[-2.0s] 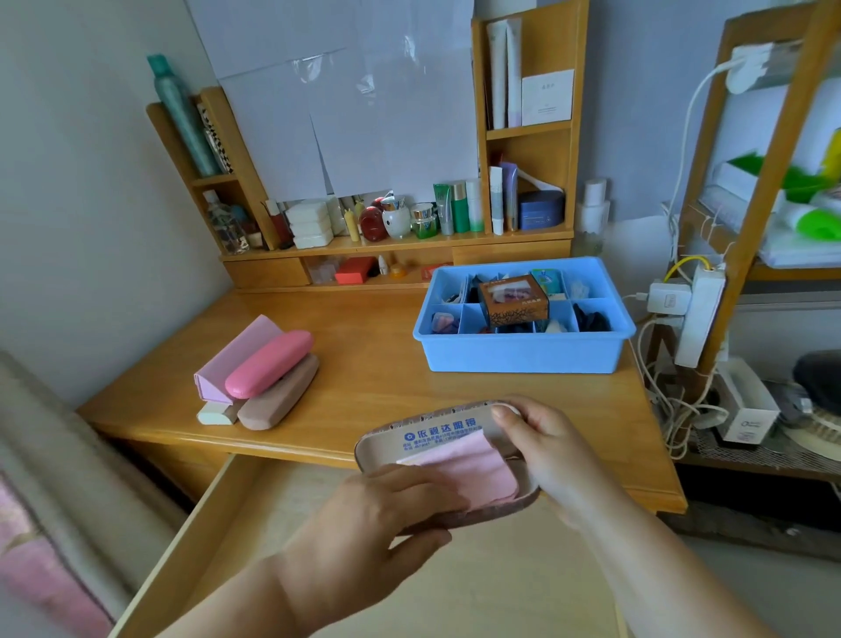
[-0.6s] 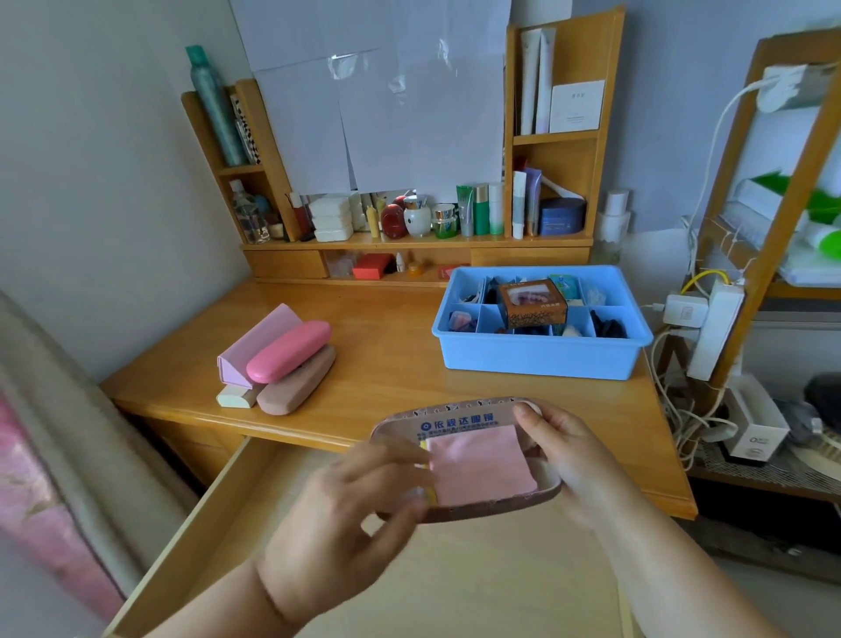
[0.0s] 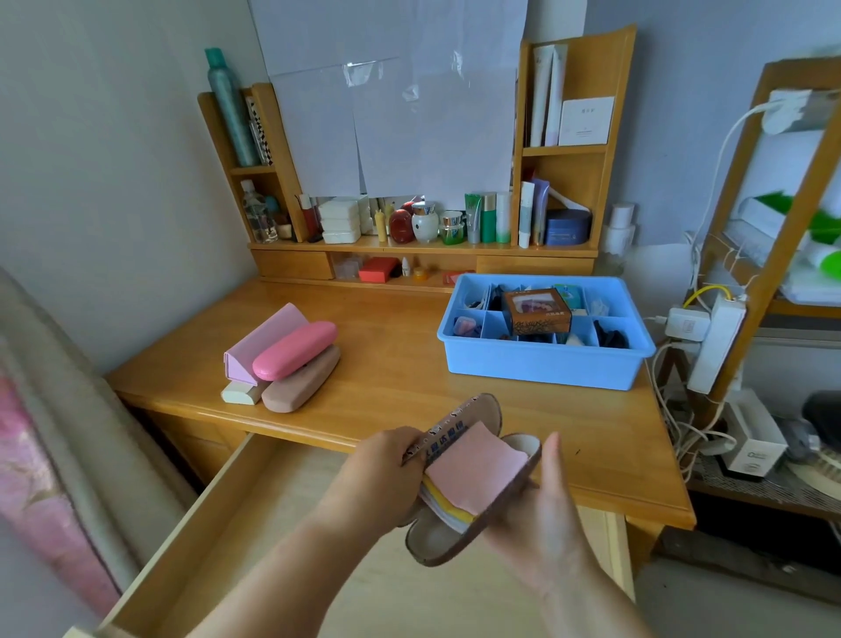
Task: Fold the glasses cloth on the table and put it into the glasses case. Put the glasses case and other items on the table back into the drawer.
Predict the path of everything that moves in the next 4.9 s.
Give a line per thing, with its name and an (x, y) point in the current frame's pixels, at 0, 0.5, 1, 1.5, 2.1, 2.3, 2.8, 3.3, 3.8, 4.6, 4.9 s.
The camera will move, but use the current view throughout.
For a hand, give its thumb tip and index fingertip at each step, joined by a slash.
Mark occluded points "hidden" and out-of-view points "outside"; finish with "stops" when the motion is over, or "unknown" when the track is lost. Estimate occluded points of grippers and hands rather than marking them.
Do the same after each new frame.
brown patterned glasses case: (467, 480) (479, 502) (486, 488) (389, 464) (282, 588) (280, 609) (278, 601) stops
pink glasses cloth: (474, 468) (488, 483) hidden hidden hidden hidden hidden hidden hidden hidden hidden
bright pink glasses case: (294, 350) (294, 350) (294, 350) (294, 350) (294, 350) (294, 350) (294, 350) (275, 362) (293, 626) (218, 543) (218, 543)
tan glasses case: (302, 381) (302, 381) (302, 381) (302, 381) (302, 381) (302, 381) (302, 381) (302, 381) (302, 381) (269, 398) (221, 555)
left hand: (419, 446)/(433, 454) (457, 485)/(466, 444) (497, 523)/(471, 451) (400, 509)/(384, 449) (180, 558)/(176, 539) (182, 558)/(182, 541) (184, 568)/(183, 551) (180, 567)/(183, 551) (177, 566)/(183, 553) (172, 561)/(175, 549) (131, 558)/(140, 541)
right hand: (550, 430)/(470, 437) (534, 418)/(462, 441) (509, 416)/(451, 449) (386, 452)/(398, 428) (292, 560)/(304, 539) (293, 575)/(313, 562) (296, 356)/(274, 336) (303, 375)/(270, 347) outside/(328, 635) (296, 400)/(262, 383) (261, 527)/(211, 520)

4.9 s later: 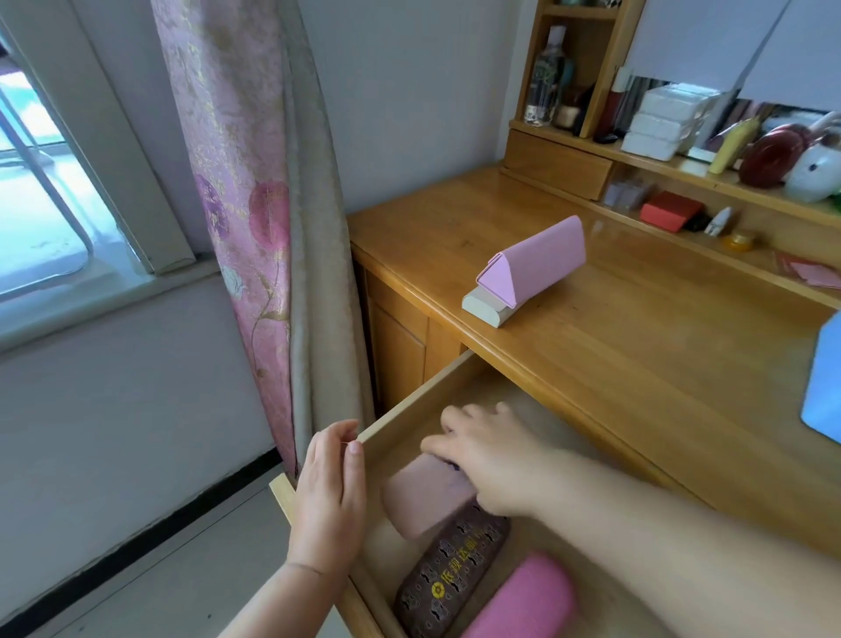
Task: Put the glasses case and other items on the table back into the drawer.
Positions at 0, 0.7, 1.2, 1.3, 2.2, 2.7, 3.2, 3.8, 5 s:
tan glasses case: (431, 491) (403, 468) stops
lilac triangular glasses case: (534, 262) (534, 262) (534, 289) (554, 300) (569, 348) (569, 348) (569, 348) (569, 348) (510, 452)
cream glasses case: (488, 305) (488, 305) (488, 305) (488, 305) (488, 305) (445, 274) (426, 512) (423, 534) (423, 534)
left hand: (352, 444)/(362, 430) (364, 452)/(375, 441) (372, 460)/(379, 446) (374, 458)/(379, 445) (371, 464)/(381, 445) (368, 459)/(377, 441) (359, 450)/(370, 441) (367, 453)/(375, 444) (374, 461)/(377, 449)
right hand: (479, 484)/(428, 444) (432, 400)/(428, 389) (546, 294)/(521, 264) (570, 298)/(543, 285) (519, 287)/(484, 246) (470, 320)/(447, 252) (473, 485)/(421, 458) (505, 411)/(496, 396) (531, 491)/(562, 462)

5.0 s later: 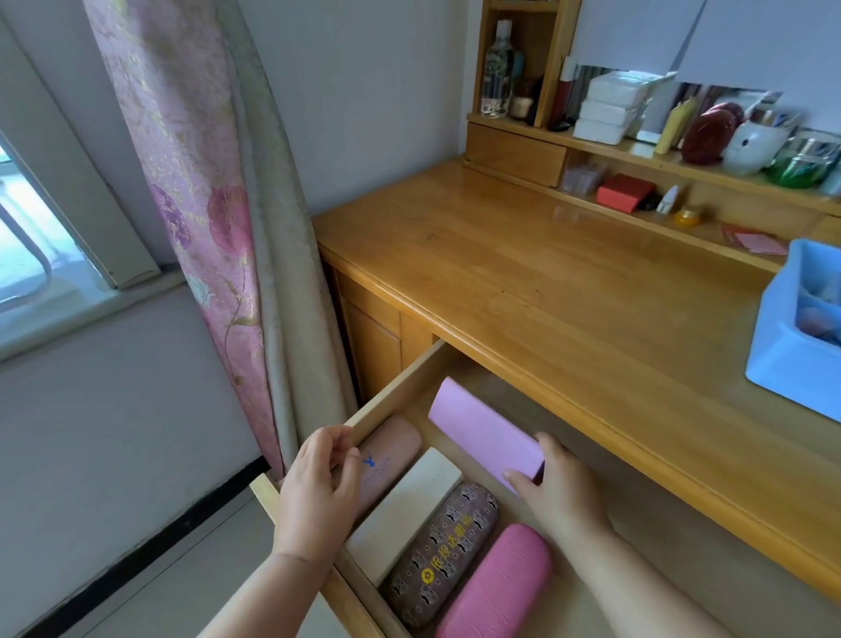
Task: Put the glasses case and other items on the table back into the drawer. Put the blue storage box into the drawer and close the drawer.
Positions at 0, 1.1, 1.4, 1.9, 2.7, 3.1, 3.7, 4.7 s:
brown patterned glasses case: (440, 553) (440, 553) (440, 553) (446, 552) (405, 485) (375, 483) stops
bright pink glasses case: (497, 587) (389, 454) (382, 439) (380, 441) (384, 432) (346, 454) stops
lilac triangular glasses case: (485, 433) (459, 428) stops
blue storage box: (802, 329) (802, 329) (802, 329) (802, 329) (802, 329) (802, 329) outside outside
left hand: (352, 452)/(354, 441) (368, 467)/(366, 449) (371, 478)/(390, 464) (369, 480)/(382, 458) (421, 514)/(387, 477) (575, 475)/(570, 469) (796, 302)/(797, 321) outside
right hand: (507, 468)/(535, 438) (398, 427)/(427, 419) (434, 456)/(435, 437) (474, 521)/(479, 491) (476, 486)/(476, 464) outside outside outside

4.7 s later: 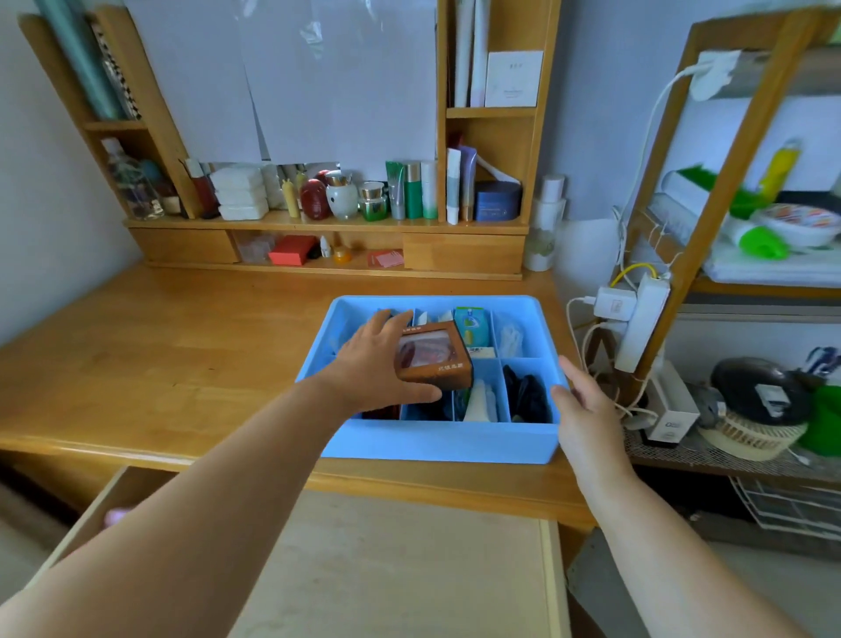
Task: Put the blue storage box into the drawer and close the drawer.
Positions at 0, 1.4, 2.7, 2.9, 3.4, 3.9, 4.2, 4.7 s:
small brown box with window: (431, 355) outside outside stops
blue storage box: (434, 384) (432, 382) (432, 382) (432, 382) (432, 382) (433, 400) (384, 542) outside
wooden drawer: (355, 566) (355, 566) (317, 633) outside outside stops
left hand: (436, 395)/(410, 310) outside outside outside (288, 384)/(285, 396) (301, 378)/(313, 390) (198, 525)/(217, 541) outside
right hand: (557, 383)/(561, 351) (560, 381)/(566, 349) outside outside (527, 347)/(526, 341) (545, 372)/(553, 397) (535, 503)/(528, 521) outside

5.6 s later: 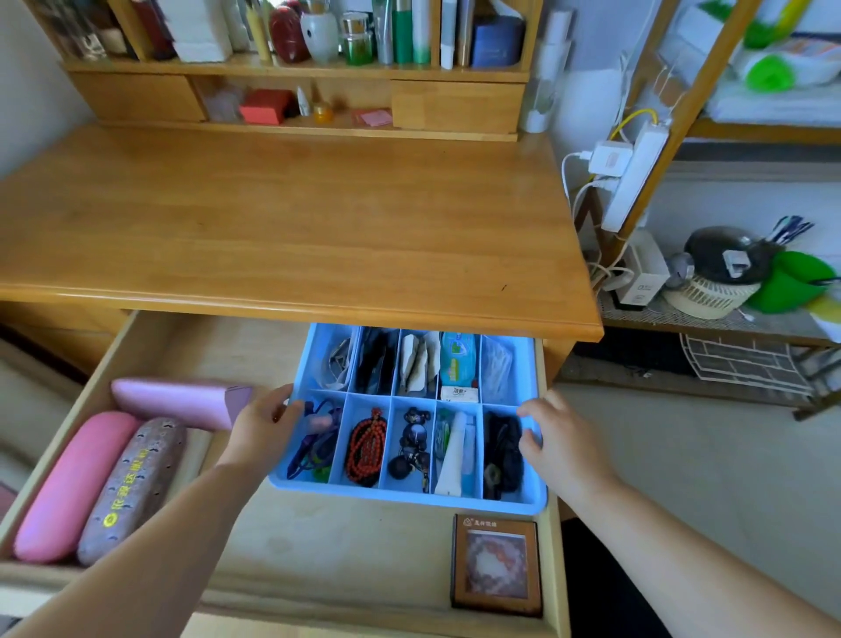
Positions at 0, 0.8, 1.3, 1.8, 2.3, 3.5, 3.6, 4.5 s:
blue storage box: (414, 414) (430, 373) (430, 373) (430, 373) (430, 373) (430, 373) (430, 373) hidden
wooden drawer: (309, 493) (306, 482) (309, 443) (329, 391) (327, 398) hidden hidden hidden
left hand: (298, 397)/(310, 398) outside/(238, 580) (243, 545)/(244, 507) (272, 440)/(274, 419) (279, 443)/(267, 438) unknown
right hand: (525, 428)/(520, 409) outside/(413, 597) (429, 557)/(433, 518) (439, 461)/(433, 443) (431, 472)/(432, 459) unknown

